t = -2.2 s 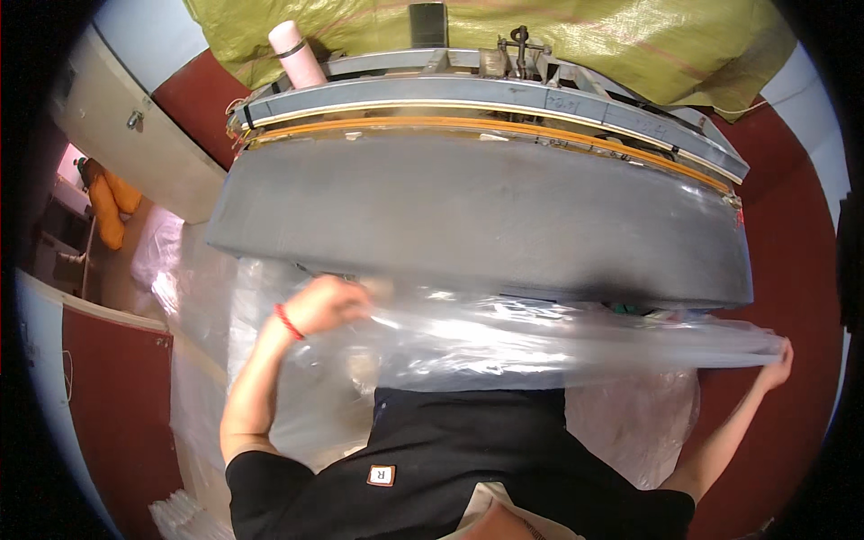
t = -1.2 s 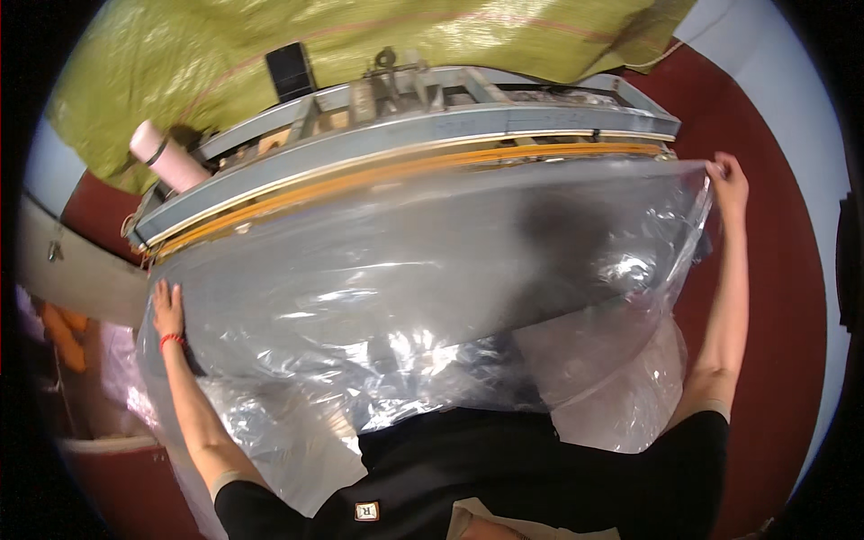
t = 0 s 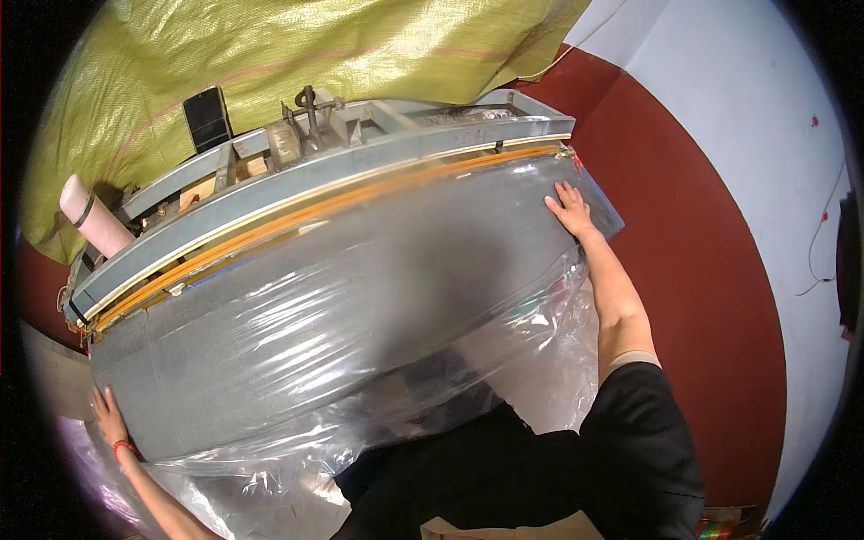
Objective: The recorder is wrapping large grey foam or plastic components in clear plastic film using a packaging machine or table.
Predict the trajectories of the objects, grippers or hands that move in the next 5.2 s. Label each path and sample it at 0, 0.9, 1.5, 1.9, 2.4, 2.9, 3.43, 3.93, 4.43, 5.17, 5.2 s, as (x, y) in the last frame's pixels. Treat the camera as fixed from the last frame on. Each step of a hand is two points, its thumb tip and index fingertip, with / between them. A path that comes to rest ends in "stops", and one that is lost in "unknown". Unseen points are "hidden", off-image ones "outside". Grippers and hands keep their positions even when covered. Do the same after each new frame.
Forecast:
clear plastic film sheet: (378, 331) (273, 419) (266, 431) outside (303, 478) (481, 311) (439, 299) (439, 301) (423, 314) (304, 371) (314, 359)
left hand: (106, 399)/(95, 400) outside unknown
right hand: (547, 204)/(560, 185) (508, 136)/(509, 120) (441, 169)/(438, 153) (264, 443)/(213, 406) (439, 409)/(429, 411) (660, 195)/(656, 189) (555, 193)/(564, 196) (547, 183)/(563, 188) (552, 188)/(557, 190) (604, 194)/(607, 192) (603, 194)/(607, 192)

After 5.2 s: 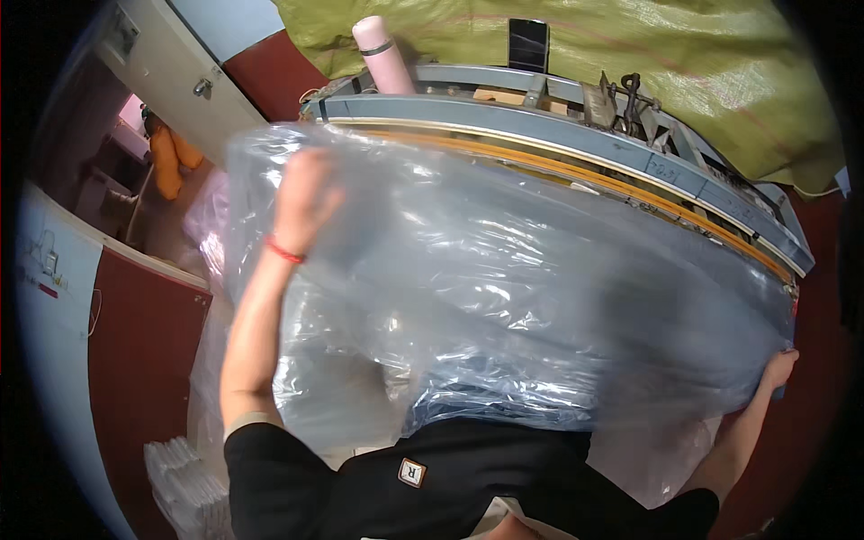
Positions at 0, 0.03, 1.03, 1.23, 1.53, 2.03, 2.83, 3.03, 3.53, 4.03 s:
clear plastic film sheet: (486, 290) (484, 290) (521, 324) (561, 315) (583, 281) (591, 281) (516, 299) (487, 311) (493, 325) (493, 333)
left hand: (326, 184)/(321, 157) (354, 202)/(350, 169) (380, 180)/(374, 179) (319, 149)/(322, 153) (329, 139)/(331, 143) (318, 139)/(322, 145) (369, 177)/(369, 176) (354, 204)/(355, 199) (446, 258)/(449, 252) (254, 241)/(259, 238)
right hand: (787, 350)/(790, 350) (787, 350)/(790, 350) (799, 394)/(800, 393) (799, 338)/(796, 333) (784, 284)/(782, 286) (792, 282)/(791, 282) (809, 292)/(815, 286) (579, 211)/(592, 177) (597, 238)/(599, 240) (791, 356)/(789, 362)

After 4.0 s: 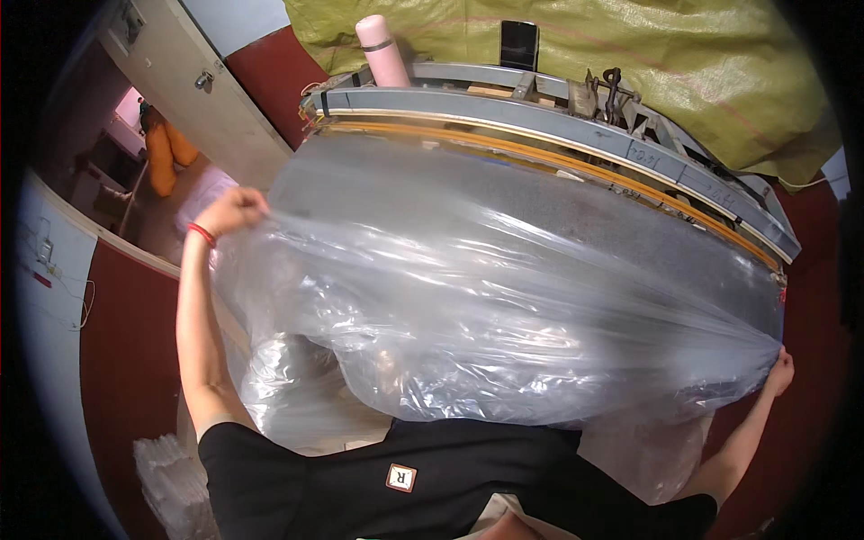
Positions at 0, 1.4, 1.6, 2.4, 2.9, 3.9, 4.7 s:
clear plastic film sheet: (486, 310) (510, 300) (561, 284) (572, 269) (557, 286) (510, 299) (518, 286)
left hand: (259, 219)/(263, 216) (381, 156)/(378, 153) (338, 128)/(341, 138) (319, 133)/(322, 136) (358, 151)/(359, 149) (427, 250)/(425, 238) (399, 234)/(410, 175)
right hand: (784, 348)/(783, 355) (801, 379)/(796, 374) (797, 307)/(794, 309) (783, 271)/(780, 275) (796, 331)/(795, 330) (669, 244)/(671, 245) (764, 325)/(764, 328)

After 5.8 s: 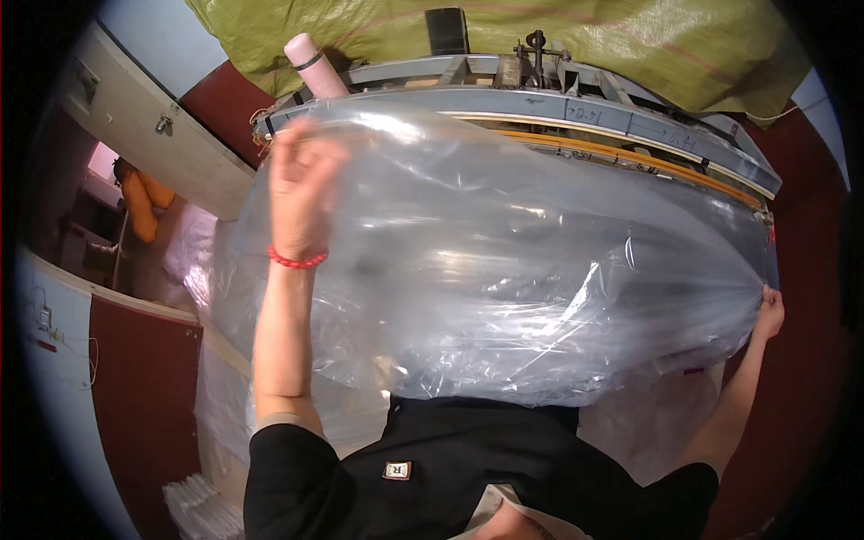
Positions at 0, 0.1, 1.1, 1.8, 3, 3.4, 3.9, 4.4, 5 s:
clear plastic film sheet: (499, 270) (502, 294) (529, 311) (525, 265) (539, 280) (505, 317) (464, 326) (474, 307) (479, 281)
left hand: (332, 156)/(318, 128) (353, 229)/(346, 217) (415, 200)/(408, 184) (321, 151)/(325, 158) (398, 158)/(400, 169) (456, 204)/(454, 205) (442, 208)/(435, 205) (352, 346)/(370, 342) (299, 238)/(288, 211)
right hand: (767, 285)/(770, 292) (766, 280)/(768, 286) (802, 316)/(799, 312) (735, 199)/(733, 204) (794, 289)/(797, 292) (547, 223)/(547, 178) (470, 212)/(457, 210) (722, 216)/(719, 212) (777, 285)/(776, 288)

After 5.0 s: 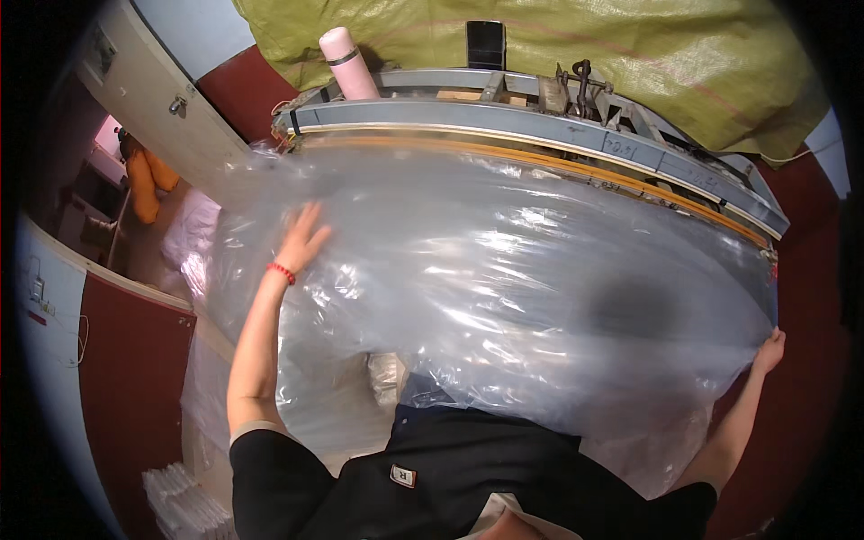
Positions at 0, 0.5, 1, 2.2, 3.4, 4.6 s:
clear plastic film sheet: (493, 297) (497, 312) (517, 332) (560, 281) (485, 281) (491, 322)
left hand: (327, 234)/(318, 205) (392, 227)/(390, 188) (403, 242)/(396, 233) (341, 152)/(342, 158) (295, 183)/(289, 178) (363, 210)/(359, 193)
right hand: (777, 328)/(776, 330) (781, 335)/(780, 339) (794, 356)/(788, 351) (764, 254)/(760, 257) (596, 191)/(604, 186) (741, 314)/(743, 323)

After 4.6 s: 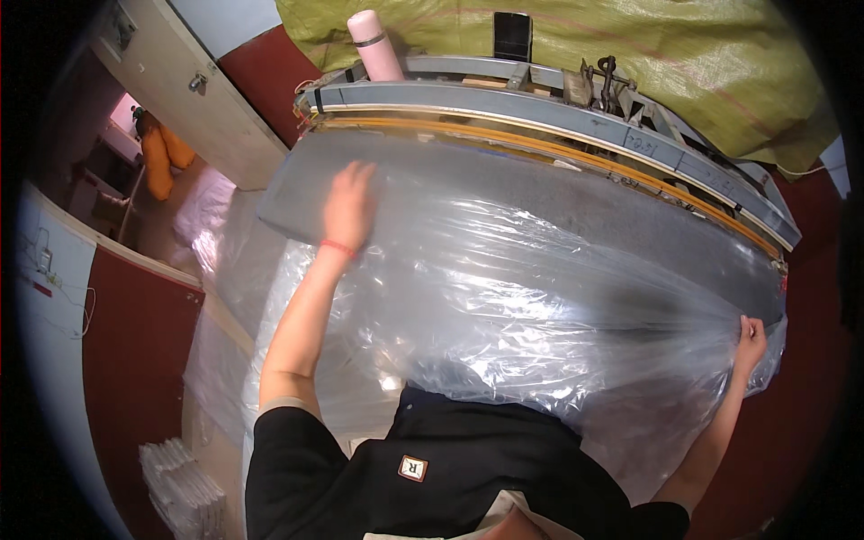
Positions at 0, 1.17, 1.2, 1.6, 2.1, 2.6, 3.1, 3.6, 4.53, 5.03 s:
clear plastic film sheet: (499, 310) (543, 272) (544, 271) (541, 271) (526, 311) (494, 341) (500, 330) (516, 351) (472, 270) (423, 279)
left hand: (373, 192)/(370, 175) (376, 120)/(372, 127) (376, 120)/(373, 127) (351, 132)/(355, 138) (418, 194)/(418, 188) (524, 279)/(532, 264) (359, 288)/(361, 289) (404, 345)/(407, 323) (321, 167)/(301, 155) (263, 263)/(264, 261)
right hand: (747, 317)/(748, 326) (746, 231)/(747, 236) (747, 232)/(748, 237) (756, 233)/(755, 237) (714, 394)/(715, 401) (520, 228)/(532, 176) (740, 233)/(736, 226) (784, 310)/(779, 307) (780, 316)/(782, 323) (786, 296)/(791, 301)

